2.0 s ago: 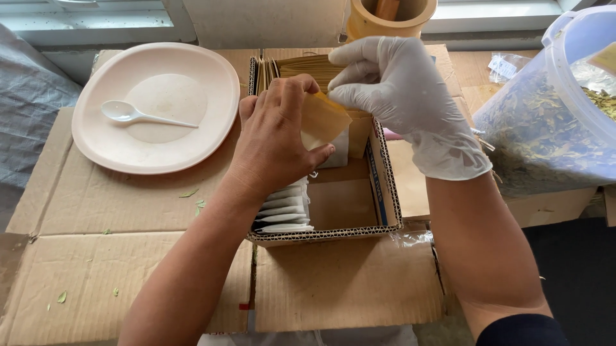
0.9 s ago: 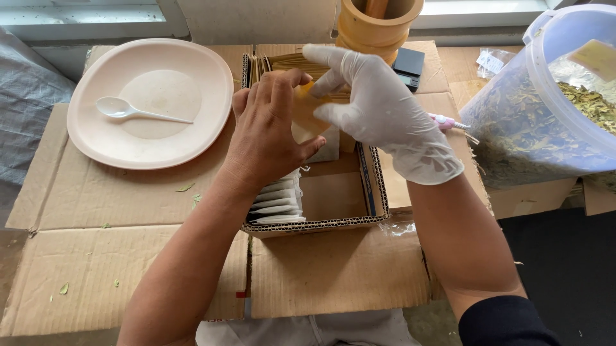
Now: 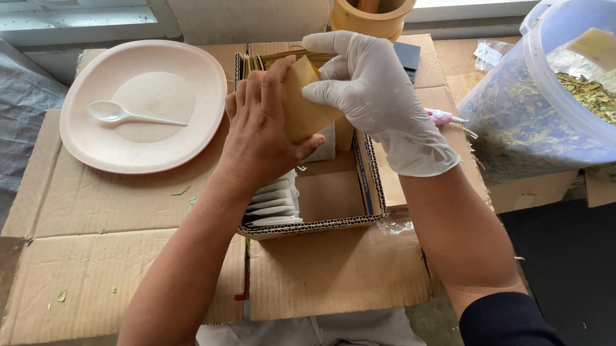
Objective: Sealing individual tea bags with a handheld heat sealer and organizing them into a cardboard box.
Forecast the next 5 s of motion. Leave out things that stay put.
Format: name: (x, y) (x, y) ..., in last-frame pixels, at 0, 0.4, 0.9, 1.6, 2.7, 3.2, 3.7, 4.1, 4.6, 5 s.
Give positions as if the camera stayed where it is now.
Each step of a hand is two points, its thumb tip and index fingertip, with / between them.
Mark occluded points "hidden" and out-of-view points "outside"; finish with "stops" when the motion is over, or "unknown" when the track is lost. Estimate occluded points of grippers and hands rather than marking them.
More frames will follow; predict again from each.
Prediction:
brown paper pouch: (306, 102) (301, 96) (300, 95) (301, 93) (298, 86) (298, 88) (300, 80) stops
left hand: (324, 144)/(290, 62) (315, 134)/(284, 63) (317, 136)/(284, 67) (323, 149)/(279, 64) (327, 127)/(263, 45) (320, 130)/(261, 48) (313, 128)/(270, 49) (313, 129)/(272, 44) (315, 125)/(266, 45) (310, 125)/(267, 46)
right hand: (306, 89)/(304, 44) (312, 99)/(316, 28) (301, 105)/(307, 24) (311, 98)/(311, 31) (308, 92)/(306, 24) (316, 105)/(315, 32) (312, 102)/outside (318, 91)/(297, 10) (313, 83)/(316, 58) (312, 98)/(322, 3)

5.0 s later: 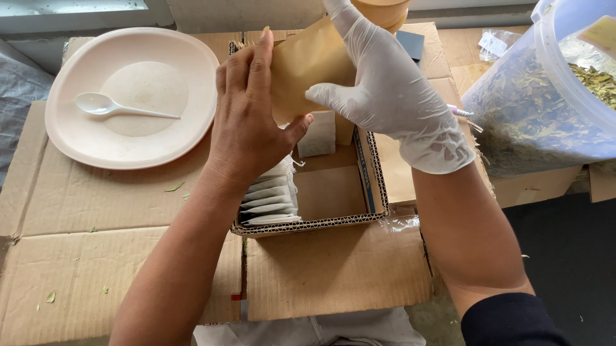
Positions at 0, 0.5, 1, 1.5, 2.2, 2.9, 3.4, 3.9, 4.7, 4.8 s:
brown paper pouch: (304, 69) (300, 70) (293, 76) (292, 73) (288, 78) (285, 80) (291, 81) (286, 86) (270, 82) (270, 79)
white tea bag: (318, 136) (318, 136) (318, 136) (318, 136) (318, 136) (318, 136) (318, 136) (331, 123) (318, 148) (313, 148)
left hand: (310, 119)/(264, 33) (325, 120)/(261, 29) (311, 106)/(279, 42) (308, 102)/(262, 38) (324, 108)/(259, 31) (326, 107)/(255, 31) (334, 117)/(261, 33) (335, 130)/(259, 38) (326, 112)/(233, 31) (324, 110)/(228, 30)
right hand: (313, 90)/outside (300, 83)/outside (298, 86)/(298, 14) (303, 94)/outside (304, 99)/outside (330, 44)/(328, 38) (331, 117)/(329, 56) (325, 91)/(327, 93) (321, 127)/(327, 131) (318, 132)/(326, 132)

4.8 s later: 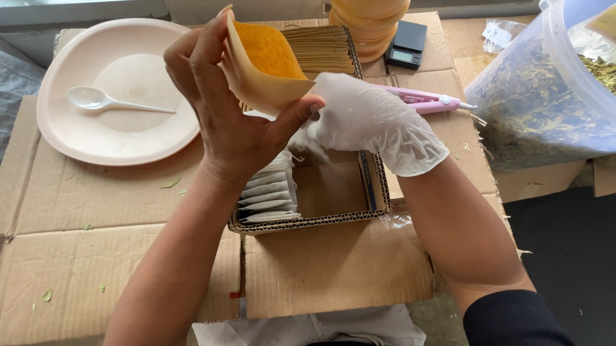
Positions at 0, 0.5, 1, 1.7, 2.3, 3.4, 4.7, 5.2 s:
brown paper pouch: (264, 72) (248, 78) (301, 95) (301, 104) (303, 111) (299, 113) (297, 116) (288, 112)
white tea bag: (310, 144) (304, 148) (342, 108) (350, 45) (333, 49) (305, 55) (292, 53) (255, 42)
left hand: (321, 104)/(218, 19) (322, 121)/(202, 26) (346, 147)/(278, 45) (339, 145)/(281, 66) (338, 147)/(285, 74) (337, 149)/(279, 74) (335, 151)/(278, 90) (312, 141)/(271, 98)
right hand: (315, 126)/(324, 127) (299, 145)/(306, 139) (336, 91)/(321, 88) (348, 14)/(384, 20) (316, 28)/(338, 19) (307, 49)/outside (299, 72)/outside (292, 81)/outside

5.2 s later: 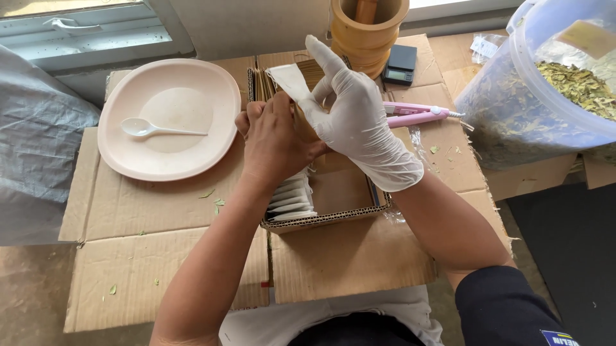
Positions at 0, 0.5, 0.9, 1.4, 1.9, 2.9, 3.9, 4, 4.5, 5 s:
white tea bag: (292, 86) (301, 74) (294, 76) (291, 84) (304, 82) (312, 99) hidden hidden hidden hidden
left hand: (323, 147)/(289, 114) (337, 152)/(289, 108) (330, 147)/(288, 109) (323, 146)/(285, 114) (331, 147)/(288, 101) (333, 145)/(295, 99) (325, 139)/(295, 98) (314, 131)/(295, 99) (317, 135)/(296, 99) (331, 145)/(293, 95)
right hand: (306, 101)/(309, 40) (304, 91)/(325, 33) (297, 90)/(319, 39) (302, 96)/(310, 49) (307, 96)/(311, 36) (308, 125)/(312, 36) (311, 122)/(308, 45) (311, 125)/(302, 56) (312, 122)/(300, 51) (307, 114)/(303, 43)

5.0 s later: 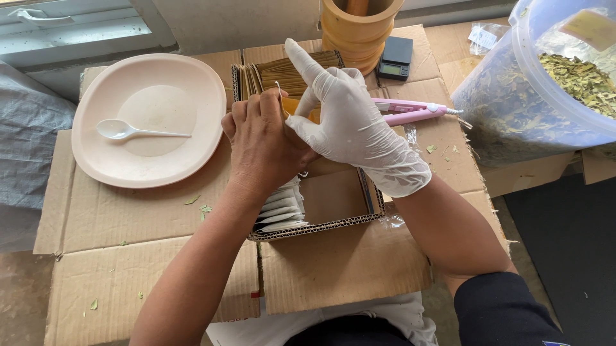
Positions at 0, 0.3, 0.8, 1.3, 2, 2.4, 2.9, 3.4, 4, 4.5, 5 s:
brown paper pouch: (294, 117) (298, 125) (298, 122) (296, 121) (307, 133) (313, 128) (316, 139) (319, 130) (316, 124) (316, 136) (312, 135)
left hand: (324, 151)/(281, 98) (327, 157)/(286, 101) (322, 147)/(287, 105) (318, 150)/(282, 99) (303, 132)/(291, 116) (296, 125)/(283, 111) (306, 131)/(299, 130) (318, 137)/(314, 112) (310, 128)/(307, 105) (298, 129)/(292, 117) (282, 128)/(291, 115)
right hand: (296, 120)/(289, 42) (296, 114)/(285, 32) (302, 131)/(279, 62) (304, 132)/(271, 63) (317, 119)/(286, 64) (322, 111)/(286, 57) (332, 112)/(287, 70) (329, 113)/(325, 52) (331, 109)/(330, 55) (321, 120)/(320, 68) (325, 125)/(319, 76)

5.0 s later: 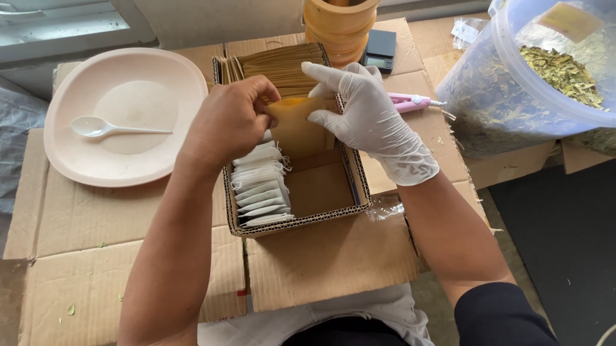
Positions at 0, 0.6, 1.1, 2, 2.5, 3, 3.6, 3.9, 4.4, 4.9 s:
pink handheld heat sealer: (404, 102) (404, 102) (413, 91) (402, 93) (453, 62) (450, 56) (431, 41) (389, 47) (288, 69) (286, 76)
left hand: (267, 121)/(276, 107) (298, 108)/(289, 64) (411, 86)/(384, 64) (456, 78)/(385, 102) (434, 110)/(401, 79) (402, 114)/(386, 90) (391, 90)/(398, 43) (308, 94)/(300, 69) (273, 114)/(272, 111) (273, 109)/(273, 110)
right hand: (311, 117)/(304, 66) (311, 115)/(307, 86) (404, 90)/(382, 69) (404, 100)/(397, 101) (422, 97)/(407, 81) (414, 106)/(411, 66) (411, 96)/(408, 58) (381, 99)/(381, 60) (320, 105)/(316, 62) (315, 106)/(309, 78)

